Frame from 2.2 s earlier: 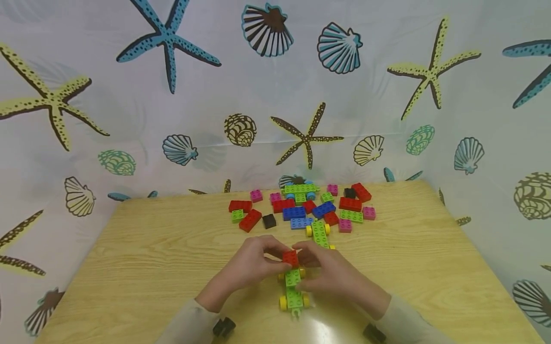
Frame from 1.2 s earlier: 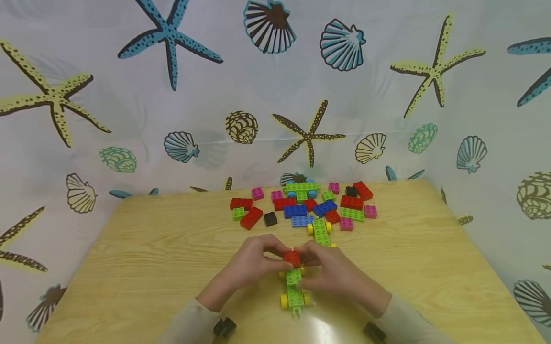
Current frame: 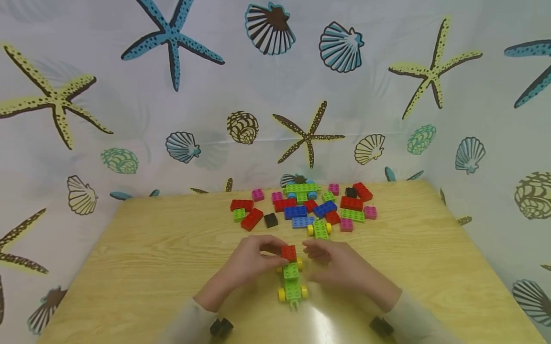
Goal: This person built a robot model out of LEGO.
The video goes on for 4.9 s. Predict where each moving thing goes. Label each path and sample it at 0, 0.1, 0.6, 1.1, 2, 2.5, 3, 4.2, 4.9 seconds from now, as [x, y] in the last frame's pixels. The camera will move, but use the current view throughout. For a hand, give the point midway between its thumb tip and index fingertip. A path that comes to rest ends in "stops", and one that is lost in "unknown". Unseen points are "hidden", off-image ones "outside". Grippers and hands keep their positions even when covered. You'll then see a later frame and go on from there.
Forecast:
green LEGO car assembly with red top brick and yellow wheels: [291, 276] [286, 273] [267, 259] [237, 251] [221, 247] stops
green LEGO wheeled base with yellow wheels: [322, 236] [322, 236] [322, 236] [322, 239] [321, 238] [321, 238] [314, 242] [302, 248] [296, 254]
left hand: [274, 246] [270, 242] [252, 230] [225, 222] [211, 218] [217, 212] [273, 232] [283, 240] [277, 244]
right hand: [286, 250] [292, 245] [304, 229] [301, 227] [301, 228] [301, 228] [296, 229] [285, 238] [280, 243]

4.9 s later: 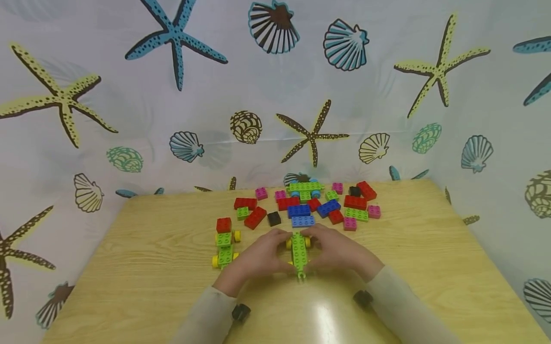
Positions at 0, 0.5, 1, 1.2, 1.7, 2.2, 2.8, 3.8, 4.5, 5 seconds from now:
small pink LEGO brick: [350, 224] [350, 224] [350, 224] [350, 224] [349, 223] [348, 226] [339, 227] [300, 238] stops
right hand: [284, 242] [286, 241] [305, 222] [317, 215] [323, 215] [323, 221] [315, 222] [280, 232] stops

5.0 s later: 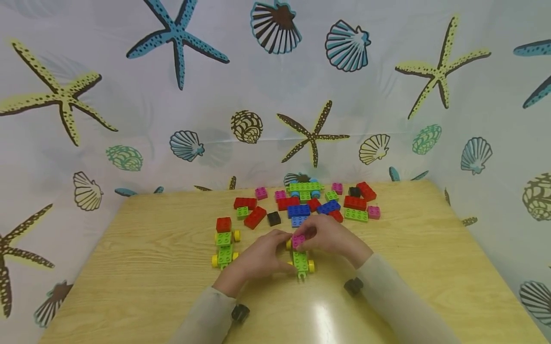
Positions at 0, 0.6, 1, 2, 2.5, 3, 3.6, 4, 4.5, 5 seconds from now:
right hand: [280, 235] [282, 233] [283, 236] [299, 222] [331, 209] [332, 209] [332, 214] [328, 213] stops

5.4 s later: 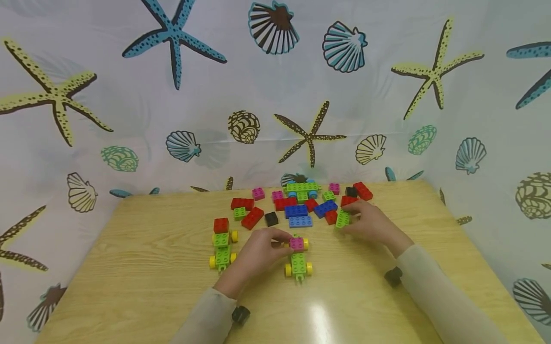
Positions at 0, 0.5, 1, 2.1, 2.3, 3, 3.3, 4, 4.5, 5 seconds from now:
long lime green LEGO brick: [343, 220] [323, 224] [306, 235] [297, 240] stops
right hand: [320, 214] [301, 219] [286, 229] [278, 235] [278, 235] [279, 232] [279, 233] [279, 233] [280, 232] [290, 223]

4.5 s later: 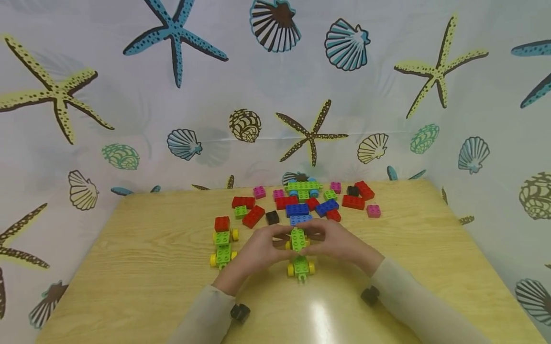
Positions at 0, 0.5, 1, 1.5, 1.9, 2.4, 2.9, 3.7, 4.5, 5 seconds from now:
small red LEGO brick: [333, 216] [333, 216] [333, 216] [332, 218] [332, 219] [332, 219] [332, 220] [311, 222] [297, 229] [295, 231]
right hand: [281, 231] [291, 222] [309, 208] [312, 210] [311, 211] [312, 210] [312, 214] [294, 217] [281, 224] [279, 225]

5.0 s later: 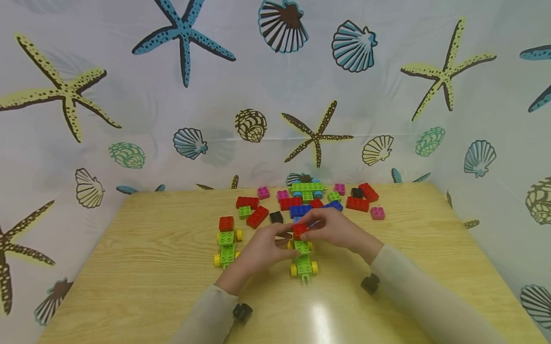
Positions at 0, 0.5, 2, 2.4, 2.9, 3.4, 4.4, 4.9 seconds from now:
green LEGO car assembly with red top brick and yellow wheels: [226, 243] [226, 243] [226, 243] [226, 243] [226, 243] [226, 243] [205, 239] [205, 237]
green LEGO wheeled base with yellow wheels: [304, 258] [303, 258] [303, 257] [302, 258] [294, 259] [271, 253] [248, 249] [247, 249]
long lime green LEGO brick: [302, 244] [302, 244] [302, 244] [301, 243] [293, 244] [270, 239] [247, 235] [245, 236]
small red LEGO brick: [300, 231] [300, 232] [300, 231] [301, 232] [292, 233] [268, 228] [246, 223] [244, 224]
left hand: [283, 231] [284, 234] [282, 232] [283, 232] [273, 233] [252, 229] [230, 226] [228, 223]
right hand: [283, 225] [283, 227] [283, 224] [284, 231] [276, 234] [254, 232] [234, 226] [235, 224]

